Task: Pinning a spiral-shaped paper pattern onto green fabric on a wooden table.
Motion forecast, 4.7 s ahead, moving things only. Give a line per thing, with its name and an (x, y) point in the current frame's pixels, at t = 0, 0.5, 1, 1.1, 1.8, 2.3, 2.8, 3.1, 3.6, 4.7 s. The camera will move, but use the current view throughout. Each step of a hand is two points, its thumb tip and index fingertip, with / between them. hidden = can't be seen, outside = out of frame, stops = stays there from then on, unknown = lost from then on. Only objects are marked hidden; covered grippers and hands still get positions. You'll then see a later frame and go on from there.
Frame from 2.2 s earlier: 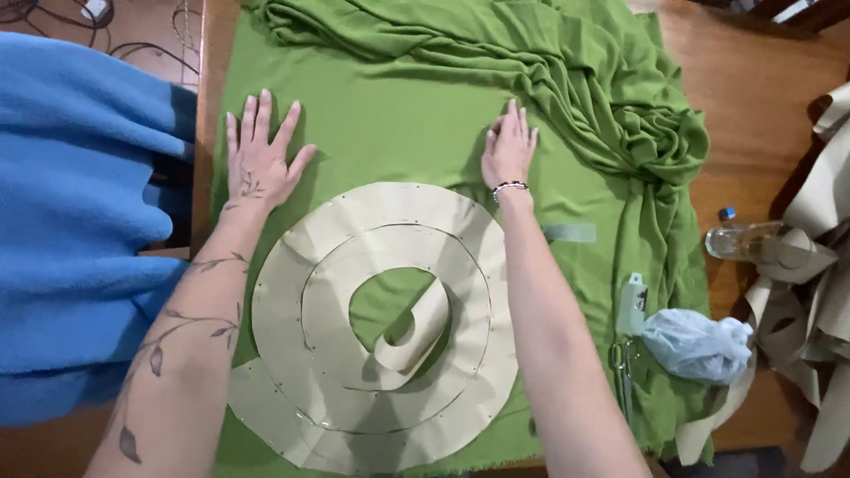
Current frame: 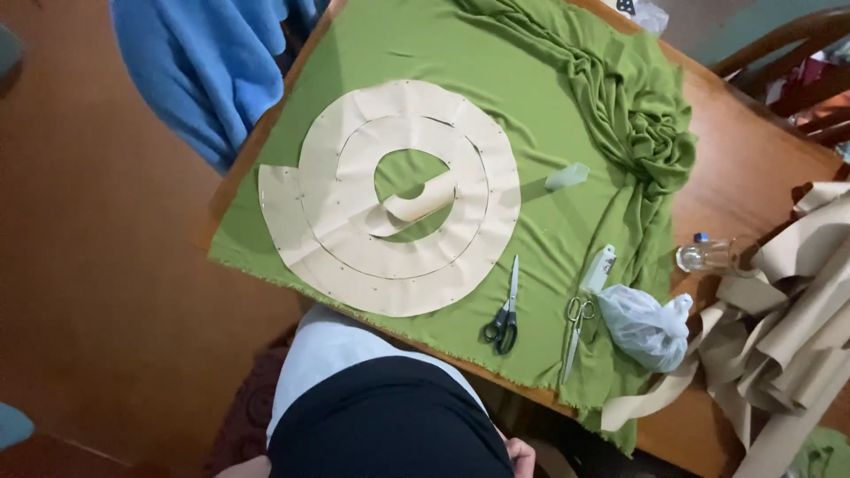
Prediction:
sewing pin: hidden hidden hidden hidden (368, 216) (366, 220) (366, 233) (367, 239) (365, 239) hidden

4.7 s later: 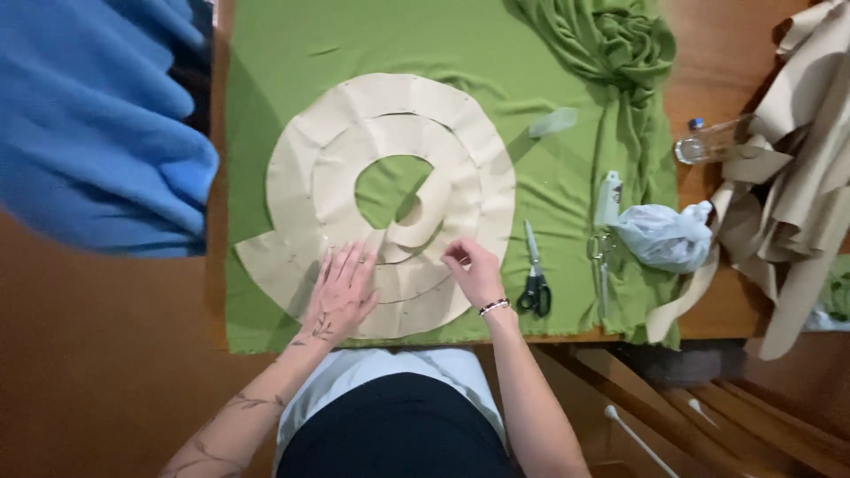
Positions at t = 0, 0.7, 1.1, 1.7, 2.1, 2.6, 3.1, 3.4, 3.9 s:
sewing pin: hidden hidden hidden (543, 175) (455, 225) (428, 230) (431, 233) stops
left hand: (375, 290)/(373, 253) (422, 282)/(411, 256) (444, 269)/(436, 240) (439, 279)/(424, 246) stops
right hand: (443, 258)/(446, 253) (532, 185)/(545, 178) (535, 184)/(540, 180) (540, 183)/(548, 177) (465, 229)/(460, 223) (435, 233)/(434, 228) (440, 233)/(439, 229) (438, 234)/(438, 230) (434, 238)/(435, 233)

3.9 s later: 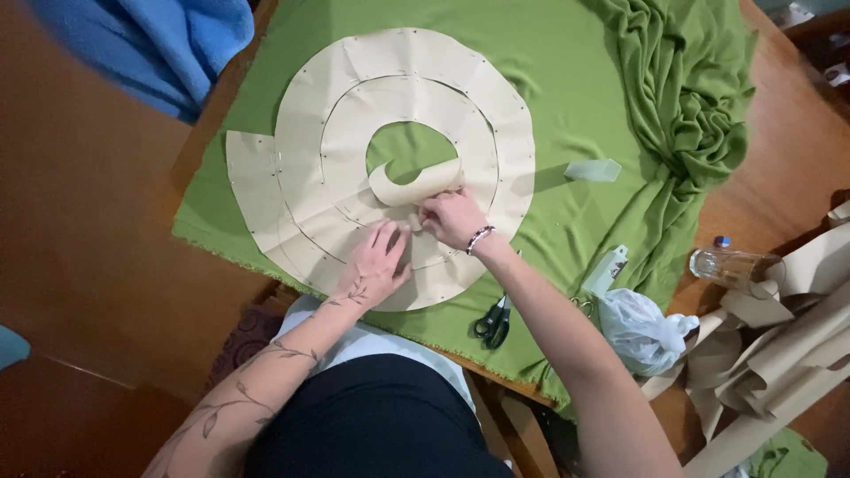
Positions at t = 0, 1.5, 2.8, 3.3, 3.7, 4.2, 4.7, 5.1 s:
left hand: (407, 265)/(407, 230) (403, 157)/(413, 142) (367, 171)/(373, 146) (368, 177)/(375, 125) (364, 171)/(373, 129) (371, 172)/(376, 130) (374, 166)/(377, 130) (371, 160)/(377, 129)
right hand: (422, 226)/(426, 222) (431, 204)/(429, 160) (436, 206)/(413, 142) (370, 175)/(406, 131) (379, 178)/(407, 140) (373, 186)/(386, 181) (379, 180)/(385, 171) (377, 186)/(384, 172)

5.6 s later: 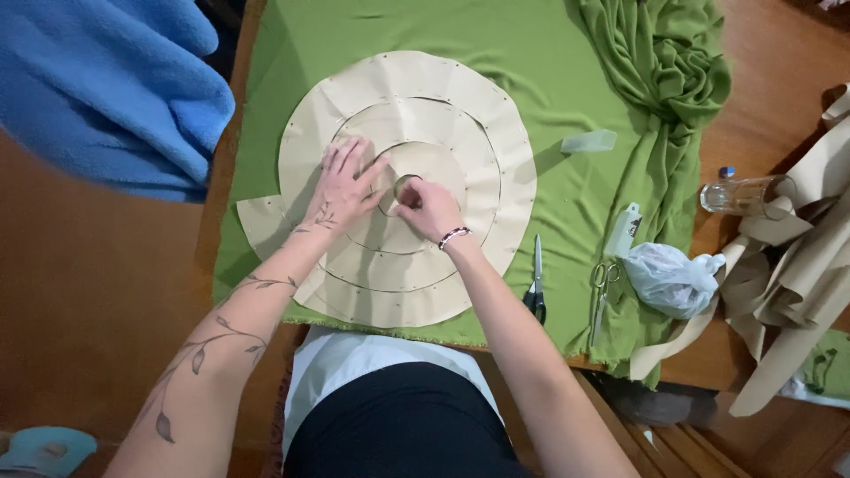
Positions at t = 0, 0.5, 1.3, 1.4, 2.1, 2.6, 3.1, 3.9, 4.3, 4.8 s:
left hand: (380, 191)/(389, 156) (387, 200)/(404, 167) (395, 212)/(407, 168) (394, 212)/(407, 168) (403, 213)/(408, 166) stops
right hand: (397, 212)/(401, 200) (400, 210)/(400, 199) (404, 257)/(402, 228) (403, 258)/(401, 229) (404, 265)/(403, 232) (409, 206)/(417, 166) (399, 221)/(411, 165) (492, 224)/(504, 204) (558, 251)/(566, 246) (556, 196)/(569, 192)

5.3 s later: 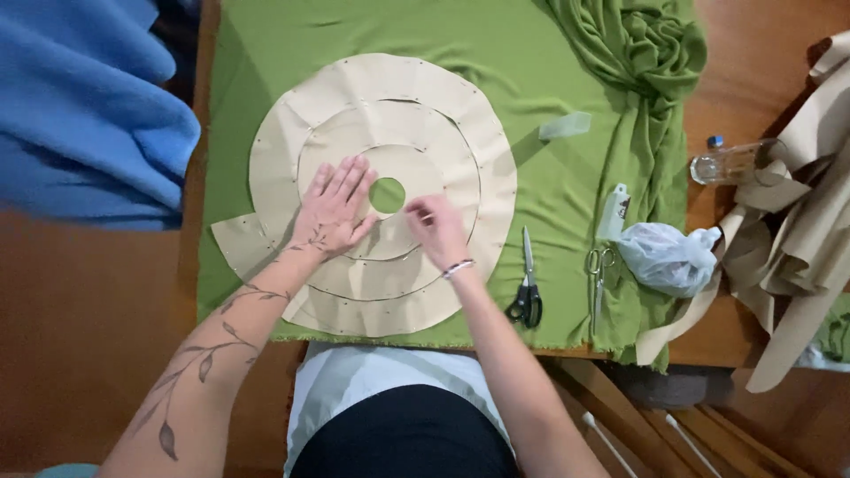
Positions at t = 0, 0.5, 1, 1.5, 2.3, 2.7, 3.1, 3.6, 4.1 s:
sewing pin: (404, 210) (386, 215) (385, 217) (382, 217) stops
left hand: (380, 217)/(376, 170) (374, 217)/(370, 169) (372, 225)/(370, 223) (360, 240)/(367, 225) (357, 247)/(371, 219) (359, 245)/(369, 220) (359, 242)/(370, 220) (362, 243)/(372, 221) (365, 238)/(372, 217)
right hand: (416, 213)/(412, 206) (396, 220)/(397, 216) (398, 221)/(398, 216) (397, 218)/(396, 214) (392, 216)/(392, 214) (390, 214)/(391, 213) (387, 215)/(388, 214) (385, 221)/(398, 211) (400, 213)/(404, 206)

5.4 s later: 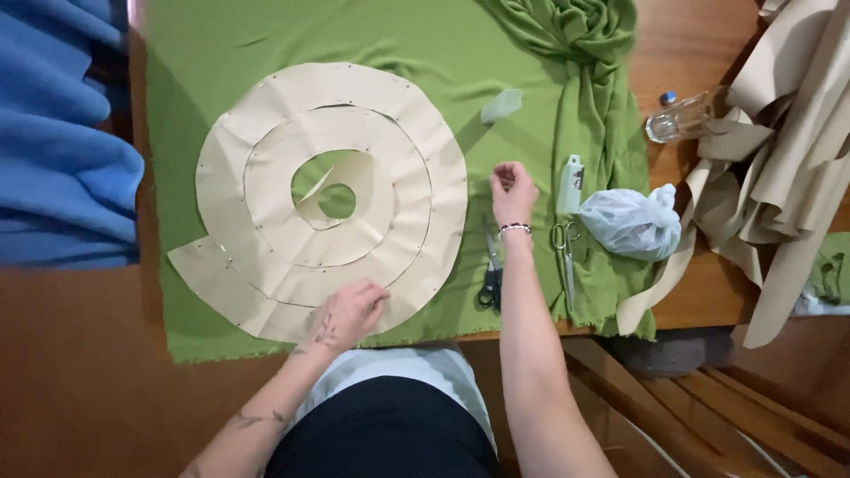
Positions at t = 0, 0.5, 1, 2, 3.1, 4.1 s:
translucent plastic pin box: (501, 106) (502, 114) (493, 172) (495, 137) (500, 106) (500, 106)
small bunch of sewing pins: hidden hidden hidden (540, 127) (509, 162) (509, 162)
left hand: (379, 303)/(384, 302) (454, 217)/(452, 188) (489, 183)/(502, 166) (500, 151)/(507, 122) (359, 275)/(365, 266) (383, 228)/(394, 188)
right hand: (493, 177)/(496, 169) (500, 116)/(512, 94) (507, 163)/(500, 155) (540, 131)/(547, 124) (520, 177)/(516, 175) (413, 214)/(416, 210)

